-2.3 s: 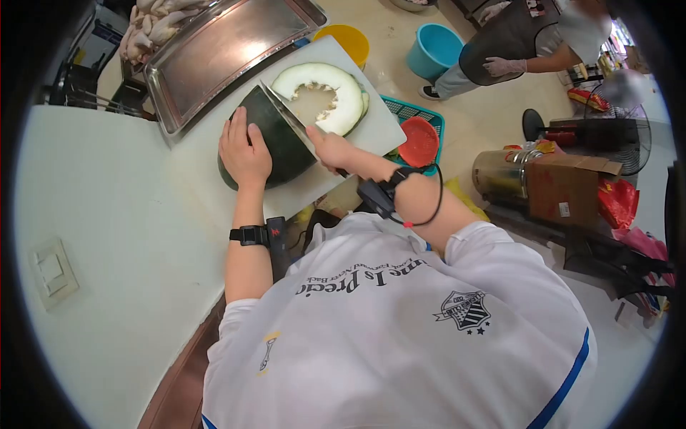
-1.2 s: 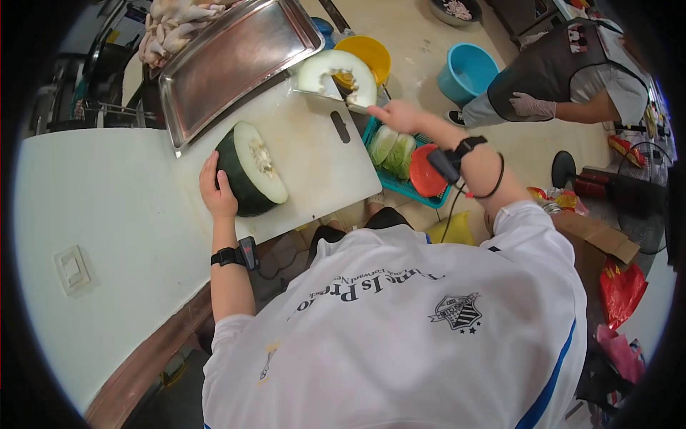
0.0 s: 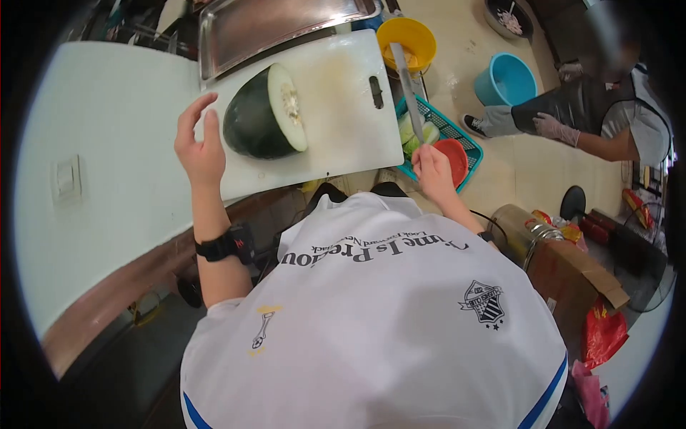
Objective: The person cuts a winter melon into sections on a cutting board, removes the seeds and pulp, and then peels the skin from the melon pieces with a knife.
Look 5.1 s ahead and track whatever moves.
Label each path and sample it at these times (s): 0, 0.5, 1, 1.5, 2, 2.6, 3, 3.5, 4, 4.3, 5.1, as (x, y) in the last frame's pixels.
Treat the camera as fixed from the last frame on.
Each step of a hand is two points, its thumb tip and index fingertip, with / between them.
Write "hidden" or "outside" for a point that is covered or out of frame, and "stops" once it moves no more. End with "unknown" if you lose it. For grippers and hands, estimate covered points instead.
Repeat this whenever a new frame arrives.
kitchen knife: (412, 107) (300, 114) (235, 121) (247, 102) (224, 87) (254, 109) (263, 117) (249, 125) (244, 125) (279, 120) (247, 158)
dome-shaped winter melon piece: (265, 113) (258, 118) (269, 114) (282, 106) (278, 107) (281, 107) (284, 114) (293, 116) (294, 114) (296, 113) (299, 108)
left hand: (207, 111)/(210, 94) (240, 134)/(219, 103) (262, 152)/(227, 105) (269, 145)/(235, 110) (263, 146)/(234, 118) (261, 148)/(234, 122) (269, 149)/(234, 111) (277, 150)/(247, 107) stops
right hand: (421, 147)/(415, 165) (318, 151)/(315, 171) (249, 151)/(254, 173) (261, 125)/(272, 151) (240, 106)/(253, 133) (265, 128)/(280, 153) (272, 138)/(281, 165) (258, 143)/(266, 166) (256, 145)/(259, 169) (286, 150)/(292, 172) (257, 179)/(262, 199)

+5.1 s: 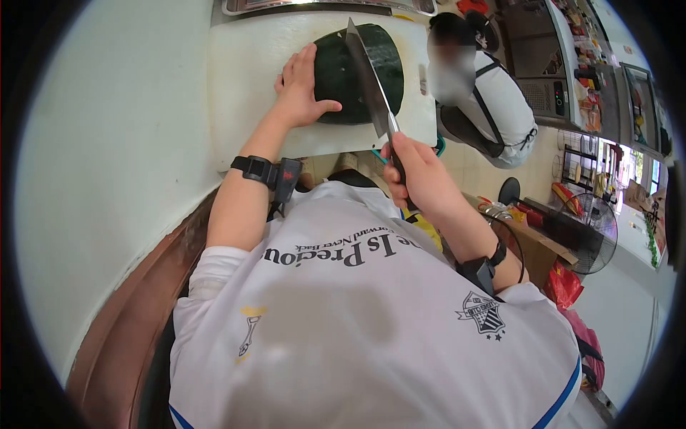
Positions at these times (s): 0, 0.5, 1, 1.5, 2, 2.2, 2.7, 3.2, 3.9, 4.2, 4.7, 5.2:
kitchen knife: (378, 105) (408, 128) (360, 122) (341, 121) (338, 126) (340, 124) (338, 114) (342, 128) (342, 103) (367, 131) (406, 35) (340, 14)
dome-shaped winter melon piece: (368, 69) (377, 67) (350, 80) (335, 91) (332, 87) (332, 87) (337, 87) (331, 83) (334, 80) (334, 79) (327, 82) (326, 83)
right hand: (397, 133)/(385, 160) (427, 165)/(420, 200) (369, 148)/(365, 181) (346, 148)/(346, 165) (333, 149)/(339, 156) (346, 140)/(343, 162) (343, 129)/(340, 150) (351, 155)/(351, 175) (348, 131)/(347, 153) (379, 162)/(376, 184) (404, 68)/(406, 74) (341, 28)/(335, 36)

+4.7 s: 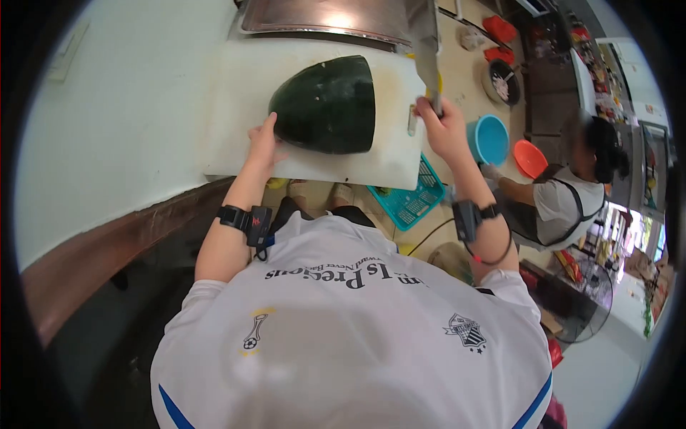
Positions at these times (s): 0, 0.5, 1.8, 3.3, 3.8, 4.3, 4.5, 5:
kitchen knife: (428, 59) (353, 24) (372, 124) (347, 130) (368, 128) (390, 123) (384, 147) (393, 150)
dome-shaped winter melon piece: (325, 105) (317, 109) (327, 104) (333, 89) (340, 82) (369, 65) stops
thick half-round winter melon section: hidden hidden hidden (306, 127) (303, 134) (297, 135) (292, 138) (274, 118)
left hand: (275, 113)/(270, 126) (280, 123)/(304, 139) (296, 116)/(281, 86) (281, 125)/(266, 92) (274, 137)/(254, 107) (278, 111)/(235, 122) (267, 117)/(252, 132) (245, 132)/(252, 130)
right hand: (418, 102)/(420, 110) (351, 41)/(343, 51) (408, 150)/(416, 176) (374, 152)/(384, 178) (392, 152)/(396, 175) (405, 149)/(407, 172) (403, 177)/(406, 196) (409, 183)/(409, 206)

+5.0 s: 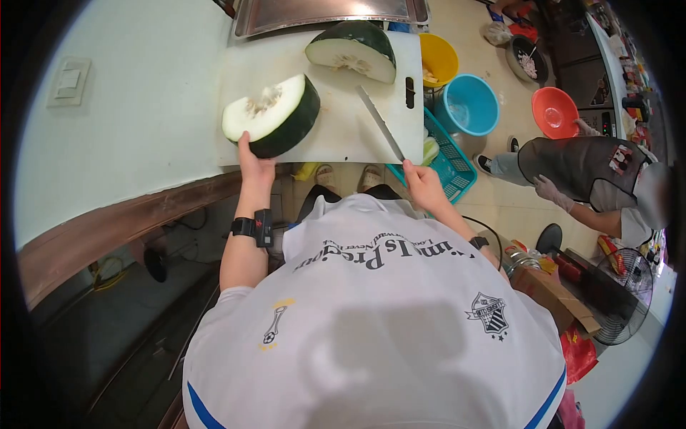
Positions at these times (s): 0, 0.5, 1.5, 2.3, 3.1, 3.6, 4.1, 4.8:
kitchen knife: (386, 131) (372, 124) (358, 120) (305, 95) (305, 91) (326, 97) (324, 120) (312, 111)
left hand: (244, 131)/(255, 128) (296, 153)/(255, 154) (304, 160)/(286, 125) (305, 117)/(294, 89) (303, 117)/(296, 93) stops
right hand: (405, 163)/(410, 187) (392, 156)/(399, 179) (373, 153)/(370, 173) (323, 120)/(331, 152) (319, 113)/(329, 147) (336, 121)/(337, 153) (330, 133)/(331, 168) (319, 142)/(323, 174)

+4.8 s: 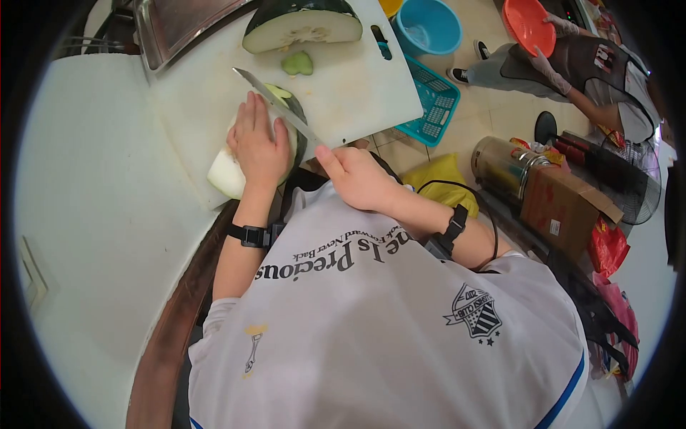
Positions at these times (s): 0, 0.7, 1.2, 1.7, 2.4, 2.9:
kitchen knife: (289, 116) (291, 115) (282, 107) (278, 97) (274, 86) (317, 95)
broad pale green melon peel: hidden hidden hidden (289, 100) (294, 95) (333, 67)
right hand: (317, 149)/(333, 176) (320, 150)/(336, 179) (308, 144)/(326, 171) (304, 125)/(321, 162) (296, 107)/(312, 134) (340, 101)/(360, 136)

